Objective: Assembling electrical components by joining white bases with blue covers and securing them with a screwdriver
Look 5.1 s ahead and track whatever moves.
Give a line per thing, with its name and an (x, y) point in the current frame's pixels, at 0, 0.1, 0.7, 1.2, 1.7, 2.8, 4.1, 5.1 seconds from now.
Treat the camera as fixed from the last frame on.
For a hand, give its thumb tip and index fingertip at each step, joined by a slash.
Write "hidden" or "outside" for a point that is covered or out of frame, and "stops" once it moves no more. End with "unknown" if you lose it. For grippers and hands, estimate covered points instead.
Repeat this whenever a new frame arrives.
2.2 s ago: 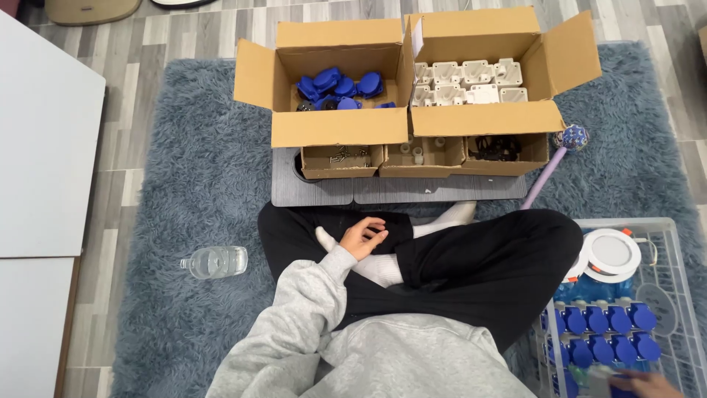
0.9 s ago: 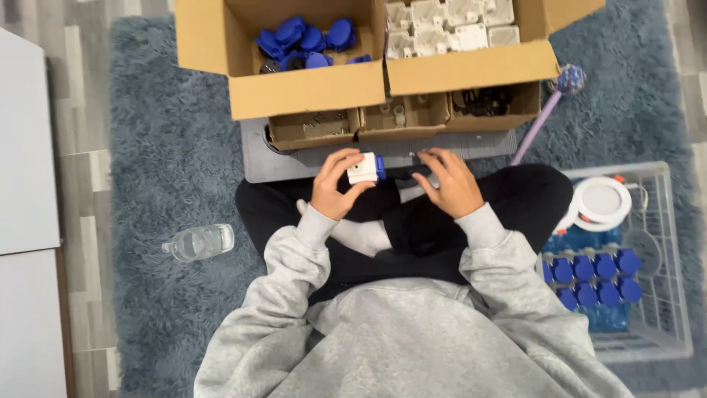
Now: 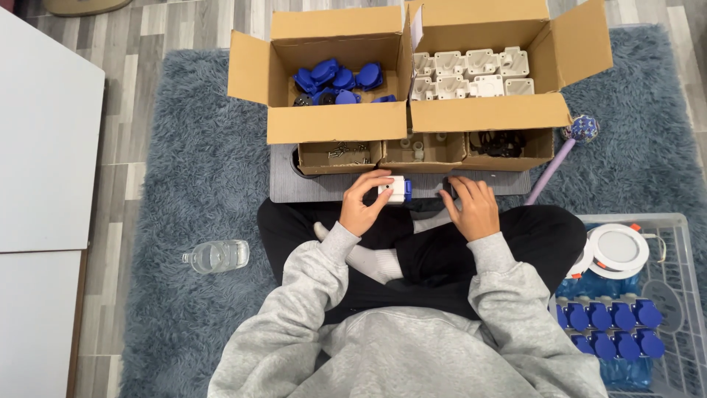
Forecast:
white socket base with blue cover: (394, 189) (394, 190) (398, 196) (395, 201) (394, 203) (395, 203) (392, 194) (391, 192)
left hand: (391, 191)/(393, 181) (393, 191)/(392, 182) (392, 196)/(399, 186) (400, 202)/(396, 189) (397, 205)/(391, 195) (390, 203)/(394, 194) (416, 195)/(412, 194) (411, 319)/(409, 316)
right hand: (443, 191)/(449, 179) (439, 193)/(444, 181) (392, 208)/(403, 179) (392, 211)/(402, 183) (390, 214)/(401, 186) (389, 214)/(399, 186) (389, 212)/(401, 189) (414, 246)/(426, 215)

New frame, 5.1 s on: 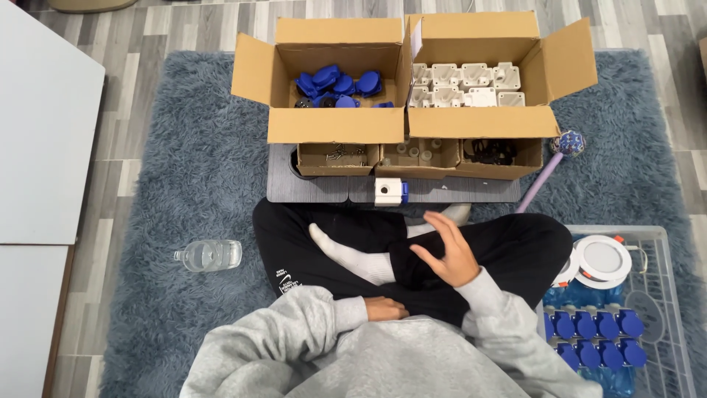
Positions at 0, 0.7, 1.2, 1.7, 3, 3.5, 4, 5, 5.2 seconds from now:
orange-handled screwdriver: hidden (427, 241) (468, 211) (466, 213) (458, 218) stops
left hand: (404, 321)/(403, 318) (408, 248)/(410, 234) (404, 207)/(402, 183) (400, 202)/(399, 183) (396, 205)/(395, 184) stops
right hand: (411, 245)/(424, 214) (437, 242)/(432, 231) (511, 212)/(505, 209) (509, 213)/(503, 211) (495, 208)/(482, 210) (489, 213)/(480, 210) (488, 212)/(481, 209) (486, 214)/(481, 208) (487, 215)/(481, 214)

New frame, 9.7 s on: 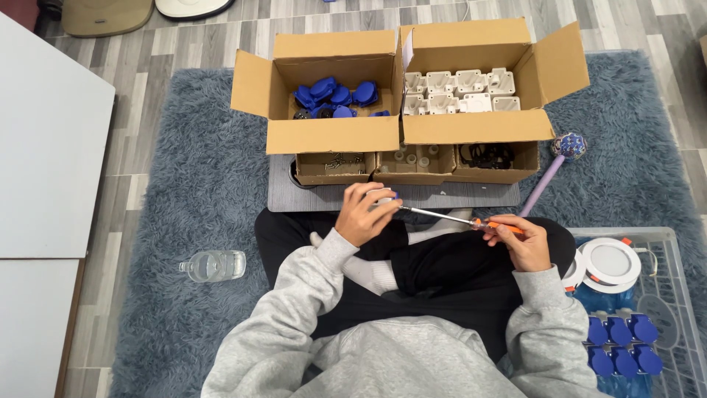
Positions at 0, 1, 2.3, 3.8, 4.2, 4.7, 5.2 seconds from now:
left hand: (395, 205)/(400, 200) (396, 210)/(391, 183) (395, 211)/(394, 206) (394, 211)/(397, 198) stops
right hand: (500, 225)/(493, 219) (507, 219)/(500, 210) (498, 220)/(490, 215) (484, 223)/(477, 216) (481, 229)/(484, 215) (484, 223)/(483, 210) (484, 224)/(480, 218)

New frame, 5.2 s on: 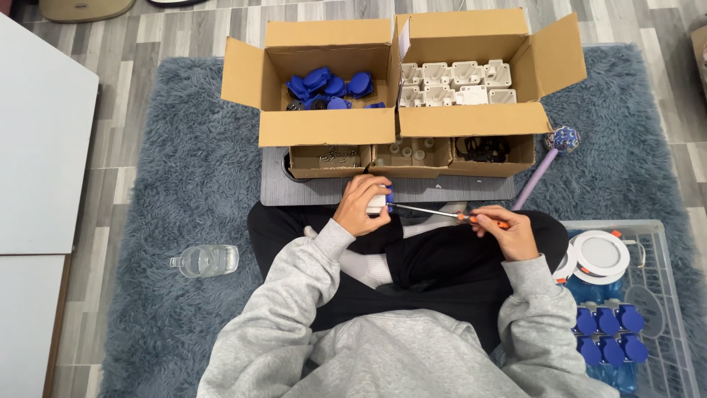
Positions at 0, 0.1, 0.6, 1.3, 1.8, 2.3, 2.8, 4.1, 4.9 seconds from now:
left hand: (387, 209)/(390, 193) (387, 209)/(390, 193) (388, 209)/(390, 194) (387, 208)/(390, 189) (387, 206)/(391, 187) (385, 207)/(391, 188) (384, 207)/(389, 188) (384, 208)/(387, 189) (382, 196)/(385, 192)
right hand: (479, 218)/(475, 212) (476, 222)/(477, 210) (482, 214)/(482, 203) (482, 221)/(480, 214) (484, 213)/(477, 208) (480, 221)/(482, 212) (482, 214)/(479, 208) (482, 220)/(478, 212) (495, 219)/(488, 211)

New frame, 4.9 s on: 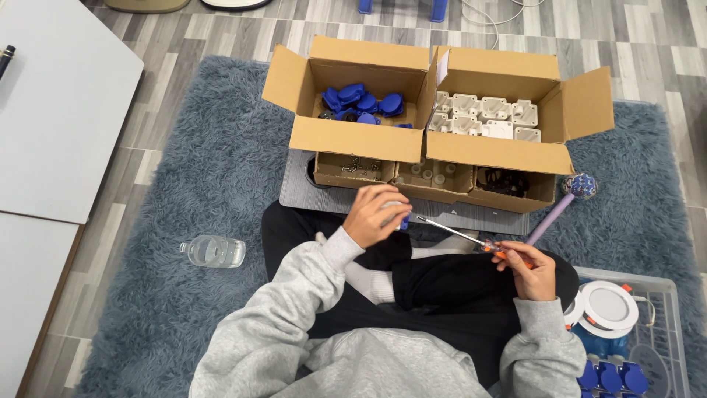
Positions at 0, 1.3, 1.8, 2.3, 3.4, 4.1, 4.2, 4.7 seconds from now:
left hand: (405, 211)/(409, 208) (409, 225)/(412, 199) (412, 230)/(411, 217) (410, 225)/(410, 218) stops
right hand: (510, 252)/(504, 244) (515, 246)/(508, 236) (517, 246)/(509, 239) (512, 247)/(504, 241) (500, 244)/(493, 238) (491, 252)/(494, 240) (498, 246)/(491, 240) (500, 251)/(497, 246)

